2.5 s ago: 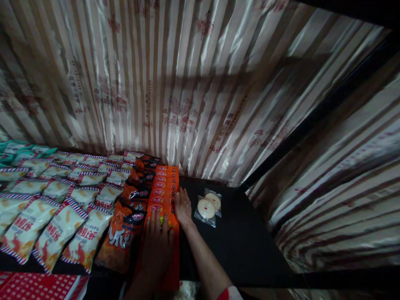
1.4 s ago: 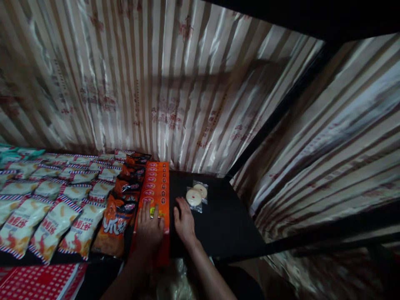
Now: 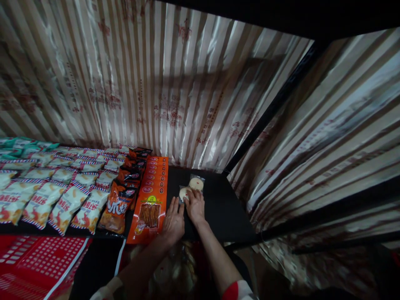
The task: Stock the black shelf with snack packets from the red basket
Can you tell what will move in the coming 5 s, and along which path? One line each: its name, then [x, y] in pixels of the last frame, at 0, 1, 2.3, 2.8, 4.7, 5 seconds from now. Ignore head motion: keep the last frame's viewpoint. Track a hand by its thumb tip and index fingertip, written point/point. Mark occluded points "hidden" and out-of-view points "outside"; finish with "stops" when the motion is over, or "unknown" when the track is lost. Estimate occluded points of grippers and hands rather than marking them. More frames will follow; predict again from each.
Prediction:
round rice cracker packet: [186, 194] [181, 211] [182, 202] [182, 197] [176, 167] [176, 168]
left hand: [180, 218]/[183, 204] [177, 219]/[181, 211] [180, 205]/[184, 201] [180, 189]/[180, 189] [177, 171]/[177, 171] [177, 172]/[177, 171]
right hand: [187, 199]/[187, 191] [187, 217]/[187, 209] [185, 207]/[185, 191] [185, 196]/[185, 194] [181, 169]/[180, 169] [181, 169]/[180, 169]

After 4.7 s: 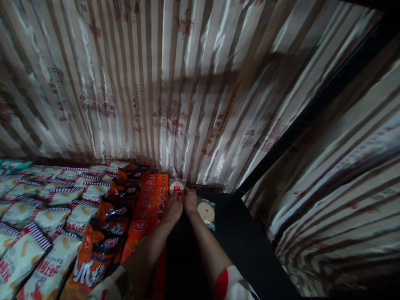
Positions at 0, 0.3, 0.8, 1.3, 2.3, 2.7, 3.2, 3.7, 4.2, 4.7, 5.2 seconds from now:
round rice cracker packet: [206, 212] [206, 212] [207, 218] [199, 231] [188, 264] [189, 263] [188, 245] [186, 228] [183, 212] [180, 198] [178, 195]
left hand: [179, 196]/[179, 194] [179, 198]/[179, 194] [185, 207]/[184, 201] [196, 259]/[200, 238] [183, 275]/[187, 265] [184, 269]/[187, 258] [180, 252]/[173, 237] [179, 240]/[174, 225] [181, 233]/[178, 213] [179, 221]/[178, 204] [177, 215]/[176, 201]
right hand: [184, 191]/[182, 190] [183, 191]/[182, 190] [196, 203]/[197, 194] [205, 242]/[202, 232] [197, 280]/[202, 256] [194, 275]/[194, 260] [195, 252]/[194, 243] [193, 232]/[192, 226] [190, 216]/[189, 212] [187, 204]/[186, 200] [185, 199]/[184, 196]

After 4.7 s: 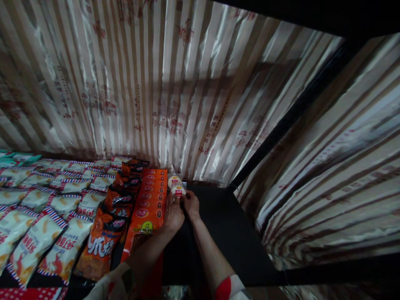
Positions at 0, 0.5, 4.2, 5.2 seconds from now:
round rice cracker packet: hidden hidden outside [180, 275]
left hand: [177, 209]/[176, 195] [175, 204]/[174, 193] outside [172, 268]/[172, 271]
right hand: [184, 195]/[183, 192] [182, 191]/[181, 189] outside [190, 280]/[185, 271]

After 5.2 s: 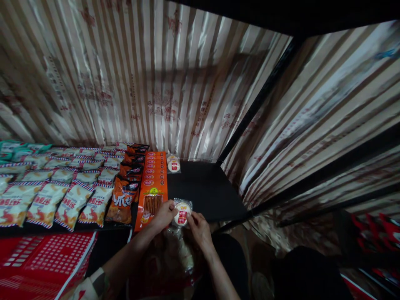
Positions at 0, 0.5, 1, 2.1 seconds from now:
round rice cracker packet: [182, 213] [181, 202] [179, 196] [176, 172]
left hand: [176, 210]/[177, 211] [174, 200]/[174, 202] [172, 194]/[172, 189] [177, 185]/[179, 177]
right hand: [189, 214]/[185, 213] [188, 201]/[186, 200] [186, 195]/[184, 197] [182, 173]/[182, 174]

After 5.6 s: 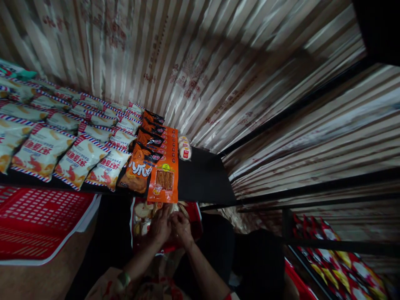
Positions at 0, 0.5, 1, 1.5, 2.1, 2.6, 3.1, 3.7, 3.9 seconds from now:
round rice cracker packet: [173, 210] [172, 214] [172, 221] [182, 219] [197, 214] [197, 196] [193, 182] [191, 168] [191, 165]
left hand: [168, 219]/[170, 206] [165, 218]/[167, 210] [165, 229]/[170, 218] [177, 224]/[176, 217] [193, 212]/[190, 206] [192, 194]/[190, 188] [186, 183]/[187, 177] [189, 172]/[189, 166] [190, 170]/[191, 164]

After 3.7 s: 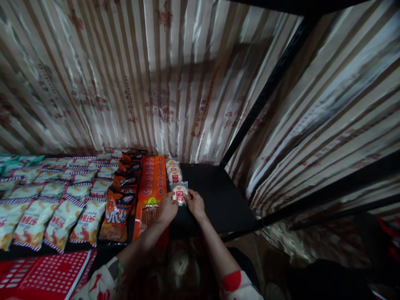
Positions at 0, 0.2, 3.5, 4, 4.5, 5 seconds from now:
round rice cracker packet: [180, 194] [180, 190] [176, 186] stops
left hand: [174, 202]/[175, 193] [175, 198]/[177, 191] [169, 290]/[170, 275] outside/[177, 270] [171, 280]/[176, 275] [170, 279]/[170, 290]
right hand: [186, 195]/[185, 192] [185, 191]/[185, 188] [176, 267]/[177, 271] [171, 273]/[175, 281] [170, 269]/[171, 277] [175, 269]/[176, 259]

